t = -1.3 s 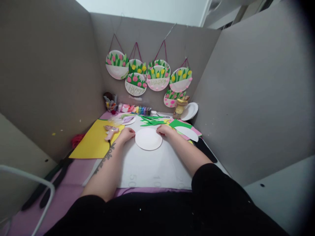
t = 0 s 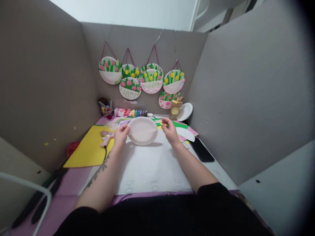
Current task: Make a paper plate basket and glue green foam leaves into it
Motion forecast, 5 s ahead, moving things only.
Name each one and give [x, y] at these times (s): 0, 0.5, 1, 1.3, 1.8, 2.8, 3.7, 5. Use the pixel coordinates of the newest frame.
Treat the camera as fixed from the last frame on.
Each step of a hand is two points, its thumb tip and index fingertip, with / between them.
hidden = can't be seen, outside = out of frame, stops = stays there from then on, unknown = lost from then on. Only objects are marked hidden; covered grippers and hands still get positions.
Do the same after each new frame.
white paper plate basket: [143, 131] [131, 119] [136, 118] [146, 124] [152, 128] [153, 130] stops
left hand: [130, 127]/[130, 126] [125, 128]/[122, 127] [143, 134]/[141, 132] [152, 136]/[150, 135] [141, 132]/[138, 126] [139, 131]/[139, 130] [139, 132]/[138, 130] [142, 134]/[141, 134]
right hand: [161, 125]/[161, 119] [160, 128]/[160, 125] [148, 137]/[149, 132] [152, 133]/[152, 134] [156, 133]/[156, 133] [154, 135]/[154, 134] unknown

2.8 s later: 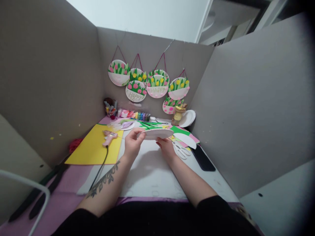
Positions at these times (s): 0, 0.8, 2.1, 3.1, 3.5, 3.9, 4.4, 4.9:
left hand: [144, 133]/[144, 132] [144, 134]/[143, 132] [147, 137]/[146, 136] [150, 140]/[149, 140] [151, 140]/[150, 140] [151, 140]/[150, 140] [152, 141]/[151, 141] [149, 137]/[148, 137]

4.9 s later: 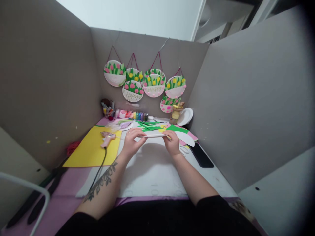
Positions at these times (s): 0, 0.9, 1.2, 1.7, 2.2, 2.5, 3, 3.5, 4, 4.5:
white paper plate basket: [154, 134] [158, 131] [148, 133] [143, 137] [145, 132] stops
left hand: [146, 137]/[145, 137] [143, 132]/[142, 134] [147, 134]/[151, 133] [145, 134]/[151, 134] [147, 135]/[146, 137] [149, 136]/[147, 140] stops
right hand: [164, 135]/[162, 135] [169, 131]/[169, 131] [160, 142]/[161, 143] [155, 145]/[157, 147] [152, 143]/[149, 140] [151, 143]/[147, 143] [153, 142]/[149, 141] stops

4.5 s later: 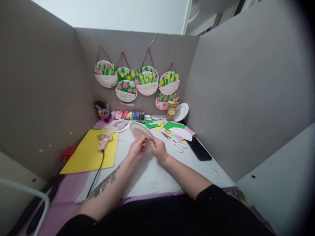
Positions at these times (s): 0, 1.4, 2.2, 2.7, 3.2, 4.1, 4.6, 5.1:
white paper plate basket: [142, 132] [144, 133] [134, 129] [140, 131] [140, 130] [141, 131] stops
left hand: [146, 136]/[143, 141] [146, 136]/[146, 134] [136, 131]/[133, 128] [140, 133]/[137, 128] [140, 134]/[138, 129] [142, 135]/[140, 129] [143, 135]/[141, 129] [145, 136]/[143, 129]
right hand: [150, 140]/[147, 139] [155, 139]/[150, 134] [153, 142]/[154, 132] [153, 140]/[153, 138] stops

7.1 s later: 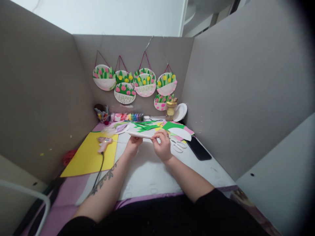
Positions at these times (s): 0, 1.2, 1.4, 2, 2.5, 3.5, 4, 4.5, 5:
white paper plate basket: [142, 134] [136, 134] [136, 135] [137, 134] [138, 135] [133, 137] stops
left hand: [144, 138]/[142, 131] [134, 135]/[133, 132] [135, 135]/[134, 132] [140, 136]/[138, 133] [141, 137]/[139, 135] [130, 136]/[131, 132] [131, 136]/[131, 133] [131, 135]/[130, 132] [130, 133]/[130, 129]
right hand: [153, 137]/[153, 139] [165, 128]/[165, 133] [164, 129]/[163, 136] [153, 137]/[150, 136] [154, 137]/[153, 140] [157, 135]/[159, 133] [157, 135]/[159, 134] [158, 135]/[159, 133] [157, 134]/[157, 136]

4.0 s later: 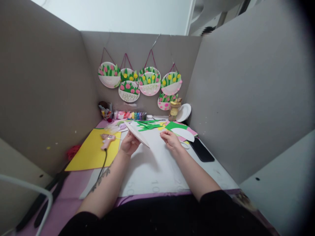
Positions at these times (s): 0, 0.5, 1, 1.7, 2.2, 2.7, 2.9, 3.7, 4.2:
left hand: [135, 133]/[135, 131] [135, 133]/[134, 130] [134, 131]/[133, 127] [136, 132]/[135, 129] [143, 135]/[141, 131] [146, 137]/[143, 134] [146, 136]/[142, 133] [136, 132]/[135, 129] [134, 131]/[135, 130]
right hand: [160, 134]/[162, 134] [161, 134]/[162, 132] [160, 133]/[160, 135] [152, 142]/[151, 142] [153, 139]/[153, 138] [157, 138]/[155, 139] [156, 137]/[155, 136] [151, 141]/[150, 138] [152, 140]/[152, 140]

